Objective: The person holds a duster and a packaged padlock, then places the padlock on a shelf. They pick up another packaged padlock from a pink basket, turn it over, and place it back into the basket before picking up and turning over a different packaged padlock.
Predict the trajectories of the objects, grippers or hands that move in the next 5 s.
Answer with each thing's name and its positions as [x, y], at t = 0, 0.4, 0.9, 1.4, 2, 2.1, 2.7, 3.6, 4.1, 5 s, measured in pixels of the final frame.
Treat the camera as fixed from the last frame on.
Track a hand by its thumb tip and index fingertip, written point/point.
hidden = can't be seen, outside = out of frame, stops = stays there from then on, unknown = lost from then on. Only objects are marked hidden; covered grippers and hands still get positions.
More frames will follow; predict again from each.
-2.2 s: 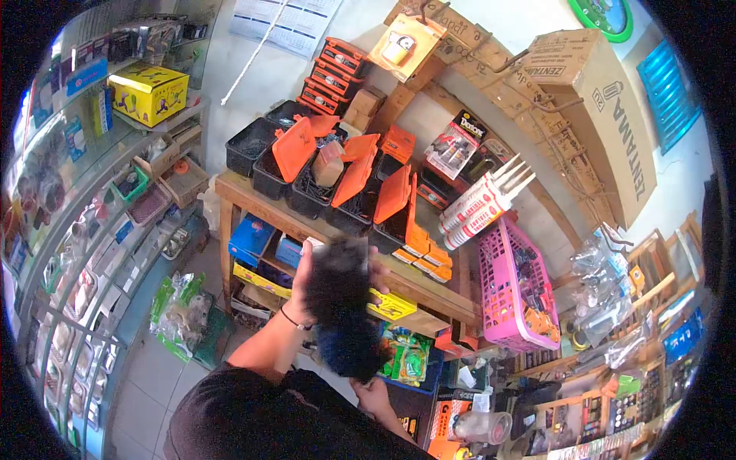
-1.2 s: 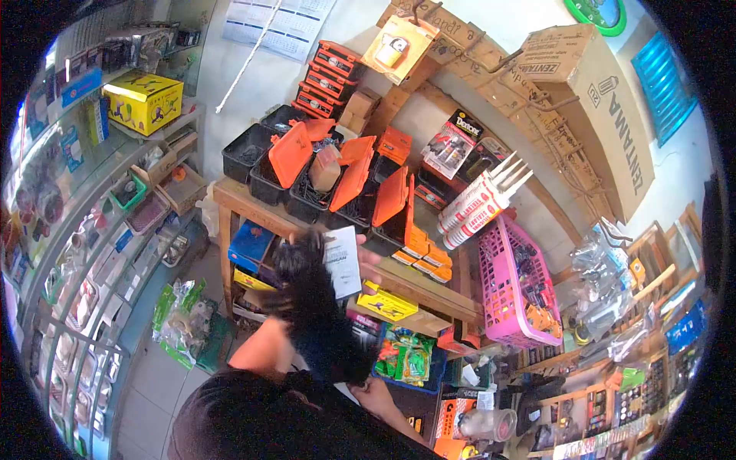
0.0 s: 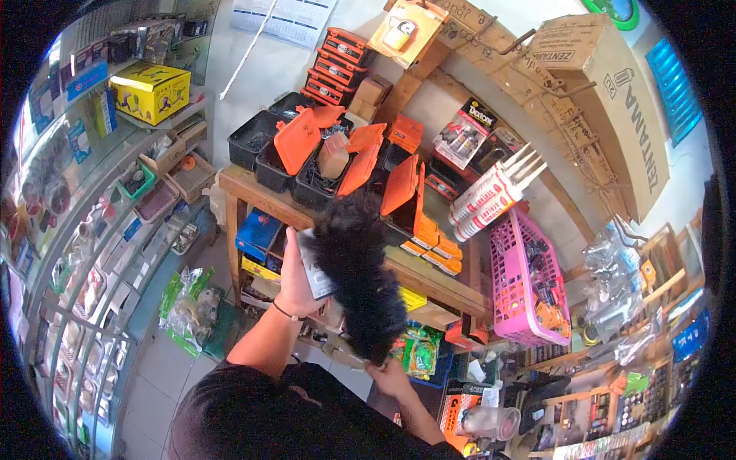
black feather duster with pink handle: [366, 290] [331, 308] [328, 318] [327, 318] [316, 321] [366, 303] [355, 316] [497, 306] [498, 278] [483, 277]
brass padlock in orange pack: [315, 264] [348, 255] [349, 259] [342, 259] [329, 263] [312, 270] [311, 282] [354, 333] [387, 358] [393, 356]
left hand: [287, 223]/[346, 216] [307, 223]/[366, 225] [299, 227]/[368, 230] [291, 230]/[360, 234] [286, 228]/[354, 241] [275, 234]/[343, 229] [290, 243]/[341, 238] [352, 313]/[357, 312] [385, 346]/[387, 341] [385, 344]/[383, 343]
right hand: [366, 366]/[374, 369] [359, 374]/[362, 371] [355, 383]/[361, 383] [352, 379]/[361, 382] [343, 388]/[357, 395] [353, 380]/[360, 389] [363, 390]/[374, 392] [458, 359]/[458, 370] [483, 307]/[471, 314] [391, 373]/[420, 344]

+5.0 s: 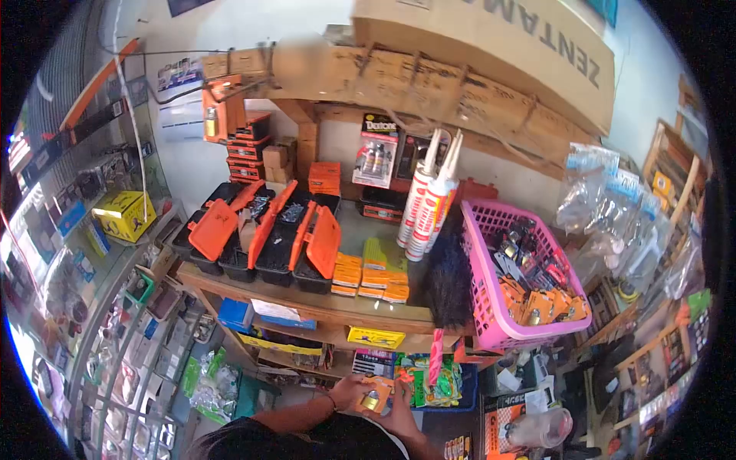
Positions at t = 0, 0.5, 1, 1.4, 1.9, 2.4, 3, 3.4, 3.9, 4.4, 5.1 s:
brass padlock in orange pack: [374, 397] [310, 387] [204, 276] [100, 140] [86, 143] [132, 136] [178, 120] [174, 121] [186, 116] [199, 114] [196, 115]
left hand: [369, 386]/[369, 385] [320, 375]/[326, 373] [221, 310]/[212, 268] [144, 180]/[125, 126] [117, 159]/[113, 119] [159, 159]/[159, 130] [180, 193]/[178, 163] [194, 162]/[188, 135] [181, 115]/[198, 113] [197, 115]/[216, 111] [197, 119]/[210, 115]
right hand: [363, 415]/[395, 380] [311, 409]/[325, 372] [243, 315]/[229, 271] [170, 166]/[130, 114] [141, 168]/[133, 100] [185, 163]/[172, 114] [220, 147]/[202, 100] [214, 156]/[198, 108] [201, 123]/[248, 104] [223, 118]/[249, 105] [208, 121]/[239, 115]

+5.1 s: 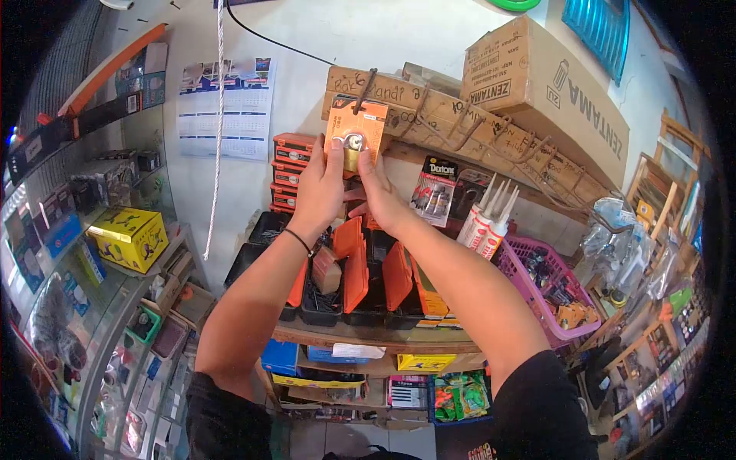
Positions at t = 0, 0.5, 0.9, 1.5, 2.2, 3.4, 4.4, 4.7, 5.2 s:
black feather duster with pink handle: [504, 325] [504, 325] [504, 325] [504, 325] [504, 325] [504, 325] [573, 322] [556, 340] [511, 377]
brass padlock in orange pack: hidden hidden hidden hidden [547, 309] [562, 288] [372, 433] [378, 424] [344, 406]
left hand: [335, 141]/[323, 136] [327, 162]/[326, 154] [371, 262]/[352, 229] [561, 327]/[561, 316] [544, 305]/[548, 302] [561, 276]/[558, 273] [365, 425]/[369, 411] [353, 408]/[379, 401] [314, 395]/[343, 385]
right hand: [366, 150]/[364, 146] [363, 171]/[361, 160] [358, 271]/[341, 284] [573, 323]/[567, 321] [578, 310]/[579, 309] [582, 306]/[580, 306] [518, 343]/[500, 353] [493, 380]/[483, 385] [471, 433]/[468, 446]

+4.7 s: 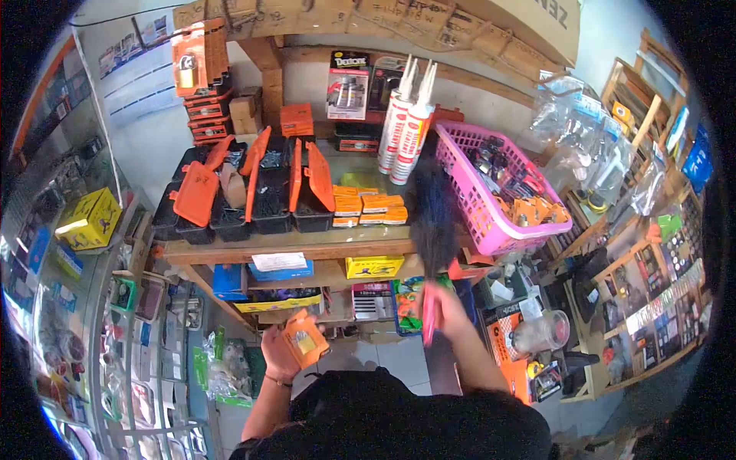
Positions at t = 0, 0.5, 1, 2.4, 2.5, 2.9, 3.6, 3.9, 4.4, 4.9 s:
black feather duster with pink handle: [435, 230] [452, 280] [327, 322] [320, 321] [307, 348] [348, 284] [363, 293] [378, 282] [407, 267] [427, 253]
brass padlock in orange pack: [304, 339] [273, 322] [253, 310] [234, 310] [248, 306] [266, 258] [373, 235] [413, 222] [440, 216] [429, 214]
left hand: [275, 323]/[303, 313] [242, 314]/[270, 300] [232, 298]/[263, 278] [215, 308]/[240, 285] [215, 305]/[242, 282] [239, 254]/[280, 238] [325, 216]/[379, 212] [385, 196]/[421, 200] [412, 193]/[443, 199] [420, 191]/[444, 197]
right hand: [432, 286]/[423, 291] [421, 348]/[420, 363] [375, 372]/[390, 377] [360, 368]/[379, 369] [362, 369]/[380, 370] [368, 352]/[380, 360] [407, 337]/[414, 347] [423, 328]/[428, 333] [433, 324]/[436, 334] [431, 312]/[429, 317]

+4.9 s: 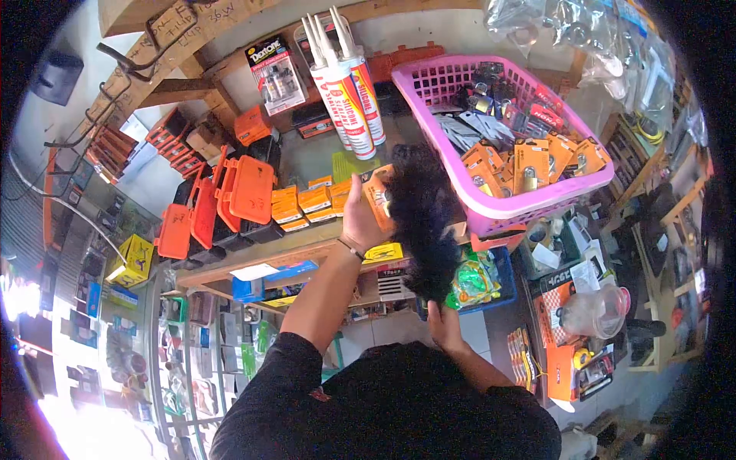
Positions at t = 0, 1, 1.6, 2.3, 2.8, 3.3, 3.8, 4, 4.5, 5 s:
black feather duster with pink handle: [425, 230] [398, 247] [383, 253] [425, 243] [419, 240] [394, 248] [377, 261] [398, 250] [419, 244] [419, 243]
brass padlock in orange pack: [379, 198] [406, 192] [402, 200] [382, 207] [394, 205] [407, 204] [395, 205] [401, 193] [374, 210] [372, 203]
left hand: [359, 172]/[399, 169] [374, 184]/[408, 180] [378, 181]/[410, 176] [362, 181]/[400, 177] [362, 181]/[401, 178] [367, 185]/[403, 180] [366, 189]/[403, 179] [360, 185]/[404, 177] [352, 182]/[396, 177] [351, 181]/[395, 173]
right hand: [427, 305]/[430, 309] [422, 316]/[423, 322] [420, 317]/[423, 319] [424, 316]/[426, 326] [427, 314]/[429, 327] [426, 317]/[431, 325] [425, 320]/[431, 330] [425, 318]/[429, 328] [428, 321]/[434, 339] [427, 320]/[432, 336]

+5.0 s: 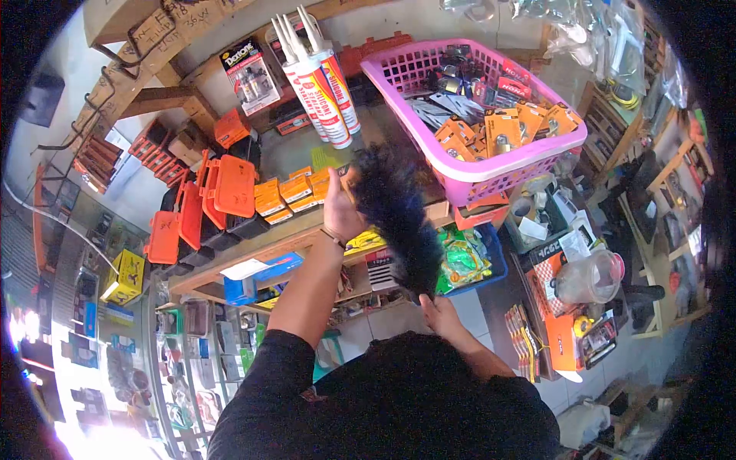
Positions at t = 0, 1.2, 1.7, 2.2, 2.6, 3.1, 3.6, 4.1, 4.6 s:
black feather duster with pink handle: [403, 224] [393, 226] [406, 220] [391, 229] [393, 229] [409, 224] [381, 232] [368, 241] [402, 227]
brass padlock in orange pack: [351, 186] hidden [358, 191] [358, 191] [358, 192] [359, 192] [366, 189] [375, 186] [351, 186]
left hand: [329, 166]/[371, 155] [336, 165]/[381, 159] [335, 164]/[377, 157] [336, 166]/[378, 158] [328, 167]/[375, 160] [330, 168]/[373, 160] [335, 168]/[379, 161] [337, 165]/[385, 162] [328, 167]/[376, 160]
right hand: [419, 299]/[426, 315] [416, 296]/[423, 311] [417, 296]/[420, 301] [417, 297]/[423, 312] [416, 300]/[422, 309] [417, 297]/[420, 307] [415, 300]/[420, 300] [416, 300]/[420, 299] [424, 297]/[428, 306]

